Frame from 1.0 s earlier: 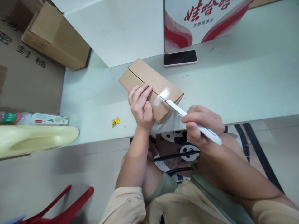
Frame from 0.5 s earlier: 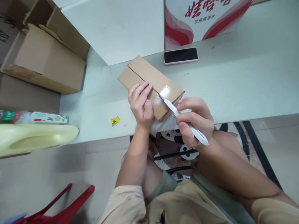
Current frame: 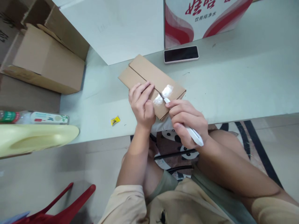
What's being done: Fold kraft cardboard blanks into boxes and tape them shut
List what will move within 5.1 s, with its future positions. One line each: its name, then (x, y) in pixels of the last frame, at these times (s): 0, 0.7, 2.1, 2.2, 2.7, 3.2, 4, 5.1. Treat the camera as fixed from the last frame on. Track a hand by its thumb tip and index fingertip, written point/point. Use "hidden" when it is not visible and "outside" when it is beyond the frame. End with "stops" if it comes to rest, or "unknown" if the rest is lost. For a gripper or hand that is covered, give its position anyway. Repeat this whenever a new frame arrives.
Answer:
white utility knife: (180, 118) hidden (207, 138) (215, 117) (197, 100) (204, 98) (215, 99) (215, 99)
small kraft cardboard box: (151, 86) (154, 86) (153, 87) (152, 87) (150, 88) (155, 87) (163, 85) (162, 117)

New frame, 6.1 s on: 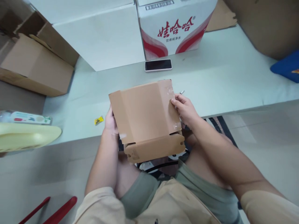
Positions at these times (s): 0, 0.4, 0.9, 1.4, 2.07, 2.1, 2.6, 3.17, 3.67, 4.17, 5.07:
white utility knife: (180, 94) (180, 94) (180, 94) (180, 94) (164, 107) (163, 107) (68, 94) outside (68, 73) (146, 103) (189, 93)
small kraft cardboard box: (146, 119) (150, 107) (145, 98) (172, 70) (215, 27) stops
small kraft cardboard box: (36, 67) (36, 67) (36, 67) (36, 67) (36, 67) (36, 67) (36, 67) (47, 73) (99, 73) (149, 94) (150, 101)
right hand: (170, 100)/(170, 100) (184, 88)/(178, 90) (170, 101)/(174, 103) unknown

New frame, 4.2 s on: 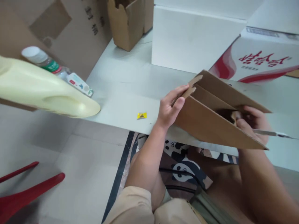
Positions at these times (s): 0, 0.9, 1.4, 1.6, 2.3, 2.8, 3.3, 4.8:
white utility knife: (266, 133) outside outside outside (288, 137) outside outside outside
small kraft cardboard box: (220, 112) (196, 114) (192, 114) (191, 114) (183, 101) (192, 92) (200, 105) (218, 113)
left hand: (187, 97)/(194, 90) (211, 114)/(201, 100) (208, 119)/(199, 104) (207, 116)/(199, 105) (191, 103)/(183, 97) (208, 116)/(206, 112) (213, 117)/(209, 118) (279, 155)/(264, 137)
right hand: (235, 121)/(240, 111) (274, 129)/(274, 119) (294, 134)/(263, 134) (293, 134)/(263, 134) (257, 124)/(241, 119) outside/(279, 124) outside/(298, 137) outside

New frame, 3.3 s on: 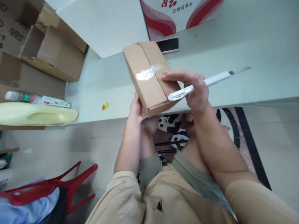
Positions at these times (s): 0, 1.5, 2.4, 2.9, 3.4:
white utility knife: (208, 83) (218, 56) (199, 83) (205, 56) (178, 67)
small kraft cardboard box: (150, 78) (165, 78) (159, 78) (154, 87) (142, 79)
left hand: (139, 88)/(149, 88) (174, 100)/(178, 87) (173, 101)/(178, 89) (154, 112)/(158, 101) (143, 109)/(130, 98)
right hand: (196, 73)/(166, 80) (219, 49)/(201, 45) (189, 77)/(177, 83) (198, 54)/(197, 48) (168, 76)/(169, 59)

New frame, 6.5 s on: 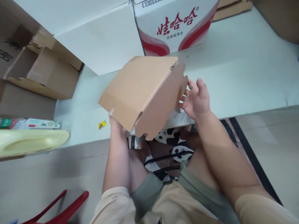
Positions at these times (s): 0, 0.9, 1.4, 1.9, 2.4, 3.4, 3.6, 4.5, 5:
white utility knife: (181, 94) (181, 94) (181, 94) (181, 94) (164, 99) (66, 74) (44, 69) (171, 96) (189, 96)
small kraft cardboard box: (143, 95) (154, 98) (255, 48) (222, 6) stops
small kraft cardboard box: (44, 73) (44, 73) (44, 73) (44, 73) (44, 73) (66, 74) (70, 75) (153, 100) (143, 106)
left hand: (115, 101)/(122, 102) (115, 105)/(117, 103) (107, 106)/(115, 107) (106, 102)/(113, 106) (104, 111)/(99, 111) (80, 121)/(73, 119) (81, 121)/(74, 120) (100, 105)/(107, 101) (112, 101)/(114, 97)
right hand: (198, 76)/(179, 80) (174, 96)/(174, 93) (259, 96)/(262, 109) (228, 44)/(228, 46) (166, 107)/(169, 105) unknown

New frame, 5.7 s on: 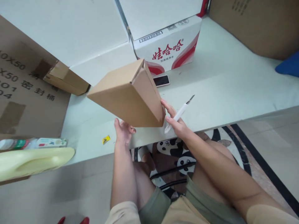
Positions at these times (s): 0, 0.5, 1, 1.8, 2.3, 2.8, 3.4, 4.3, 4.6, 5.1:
white utility knife: (178, 114) (195, 114) (198, 104) (172, 100) (173, 100) (174, 100) (174, 101) (191, 98) (181, 119) (167, 127)
small kraft cardboard box: (131, 96) (156, 100) (148, 106) (150, 104) (154, 103) (158, 101) (157, 102) (150, 103) stops
left hand: (117, 113)/(132, 117) (148, 119)/(152, 128) (142, 125)/(145, 113) (112, 124)/(118, 114) (122, 122)/(118, 115) (130, 124)/(122, 114) (128, 125)/(123, 116) (155, 126)/(155, 117) (160, 126)/(158, 116) (159, 126)/(155, 119)
right hand: (165, 118)/(159, 102) (172, 115)/(166, 107) (175, 106)/(173, 107) (168, 115)/(168, 106) unknown

